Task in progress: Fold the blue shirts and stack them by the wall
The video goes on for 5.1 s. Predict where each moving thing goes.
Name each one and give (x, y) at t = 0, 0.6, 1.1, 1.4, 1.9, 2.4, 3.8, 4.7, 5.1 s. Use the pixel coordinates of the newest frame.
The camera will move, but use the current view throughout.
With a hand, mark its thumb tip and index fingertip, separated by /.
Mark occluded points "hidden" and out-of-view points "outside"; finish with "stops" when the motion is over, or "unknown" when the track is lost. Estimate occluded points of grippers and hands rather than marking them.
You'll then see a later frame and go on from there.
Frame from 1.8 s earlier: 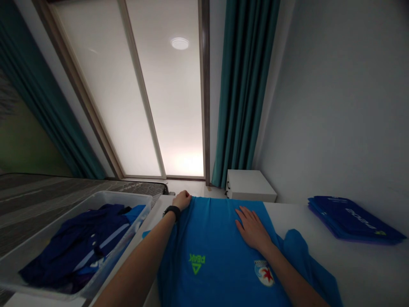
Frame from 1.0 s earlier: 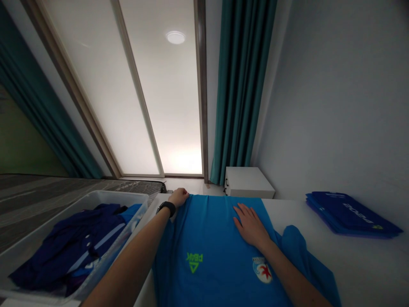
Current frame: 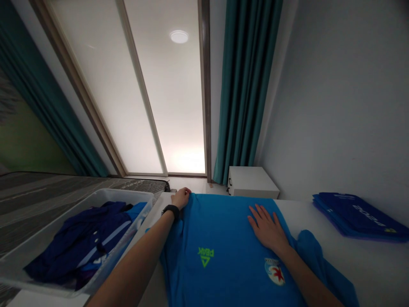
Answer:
left hand: (187, 193)/(190, 194) (187, 193)/(189, 191) (192, 196)/(196, 195) (187, 195)/(192, 196) (196, 193)/(195, 194) (193, 193)/(195, 190) (197, 195)/(195, 191) (192, 192)/(194, 192) (196, 196)/(199, 192)
right hand: (248, 218)/(249, 207) (253, 221)/(255, 209) (212, 216)/(212, 204) (197, 215)/(197, 205) (197, 216)/(197, 207) (197, 216)/(197, 207) (205, 216)/(200, 208) (205, 216)/(199, 208) (213, 207)/(216, 197)

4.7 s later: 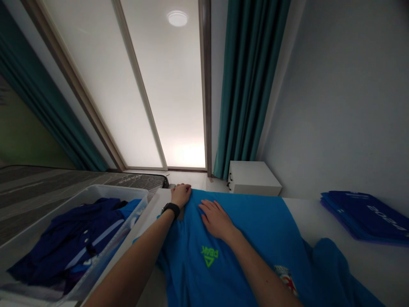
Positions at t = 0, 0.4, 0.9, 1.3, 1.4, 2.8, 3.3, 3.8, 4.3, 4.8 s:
light blue T-shirt with green logo: (243, 252) (243, 252) (242, 252) (242, 250) (242, 250) (229, 250) stops
left hand: (191, 188)/(193, 188) (194, 193)/(198, 188) (192, 197)/(195, 190) (192, 197)/(195, 189) (192, 198)/(195, 189) (226, 208)/(230, 198) (257, 211)/(258, 201) (260, 211)/(259, 200) (260, 212)/(263, 203) (258, 210)/(259, 201)
right hand: (203, 214)/(198, 206) (212, 205)/(215, 194) (219, 204)/(224, 193) (248, 203)/(253, 194) (255, 204)/(260, 195) (254, 208)/(255, 199) (269, 206)/(261, 194) (279, 210)/(279, 211) (275, 213)/(265, 207) (280, 209)/(276, 198)

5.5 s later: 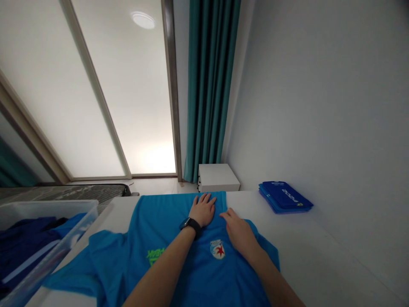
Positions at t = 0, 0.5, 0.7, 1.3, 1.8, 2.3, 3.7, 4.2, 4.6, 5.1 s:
left hand: (214, 205)/(216, 198) (214, 197)/(212, 195) (220, 199)/(218, 196) (210, 189)/(212, 189) (213, 199)/(213, 192) (208, 197)/(204, 190) (181, 198)/(180, 190) unknown
right hand: (231, 223)/(220, 216) (226, 236)/(213, 225) (226, 238)/(213, 225) (220, 227)/(214, 220) (240, 221)/(237, 212) (237, 225)/(234, 212) (216, 202)/(221, 193) (221, 201)/(225, 193) (194, 207)/(201, 197) (195, 208)/(202, 197)

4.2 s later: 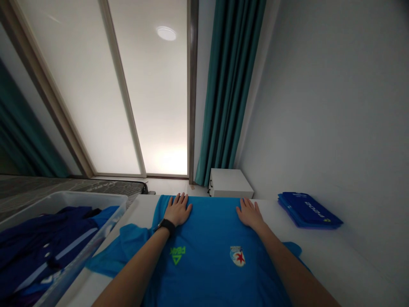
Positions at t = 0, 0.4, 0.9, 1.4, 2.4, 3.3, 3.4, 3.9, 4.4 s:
light blue T-shirt with green logo: (207, 247) (207, 249) (208, 251) (208, 252) (208, 255) (205, 258) (202, 260) (207, 258) (200, 266)
right hand: (237, 207)/(242, 199) (212, 211)/(217, 201) (212, 211)/(218, 201) (213, 212)/(218, 201) (171, 247)/(177, 226) (170, 248)/(176, 228) unknown

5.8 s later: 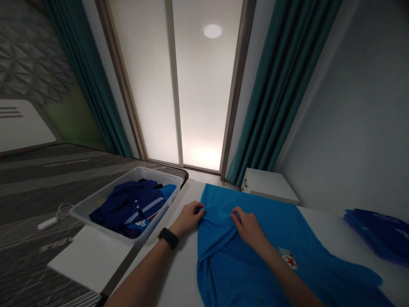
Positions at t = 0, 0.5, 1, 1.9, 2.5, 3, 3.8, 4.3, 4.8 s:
left hand: (204, 209)/(206, 209) (204, 209)/(204, 209) (204, 208)/(204, 209) (197, 207)/(202, 204) (199, 209)/(202, 205) (200, 209)/(202, 208) (198, 211)/(200, 210) (197, 211)/(199, 211) (194, 207)/(197, 209)
right hand: (231, 213)/(230, 217) (237, 222)/(233, 220) (231, 226)/(225, 227) (223, 261)/(221, 265) (237, 218)/(242, 221) (240, 213)/(237, 207) (218, 201)/(213, 201) (215, 204)/(211, 203) (212, 196)/(211, 189)

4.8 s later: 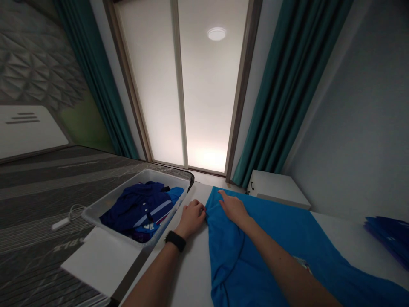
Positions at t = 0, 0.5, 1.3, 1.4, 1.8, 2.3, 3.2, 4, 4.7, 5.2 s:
left hand: (203, 211)/(206, 213) (204, 213)/(204, 214) (201, 204)/(203, 206) (202, 199)/(204, 200) (212, 189)/(210, 190) (214, 185)/(213, 183) (211, 191)/(213, 186) (211, 198)/(213, 192) (202, 204)/(201, 207) (201, 208)/(203, 207)
right hand: (221, 200)/(219, 193) (227, 206)/(222, 195) (232, 209)/(229, 207) (232, 209)/(229, 207) (233, 209)/(229, 208) stops

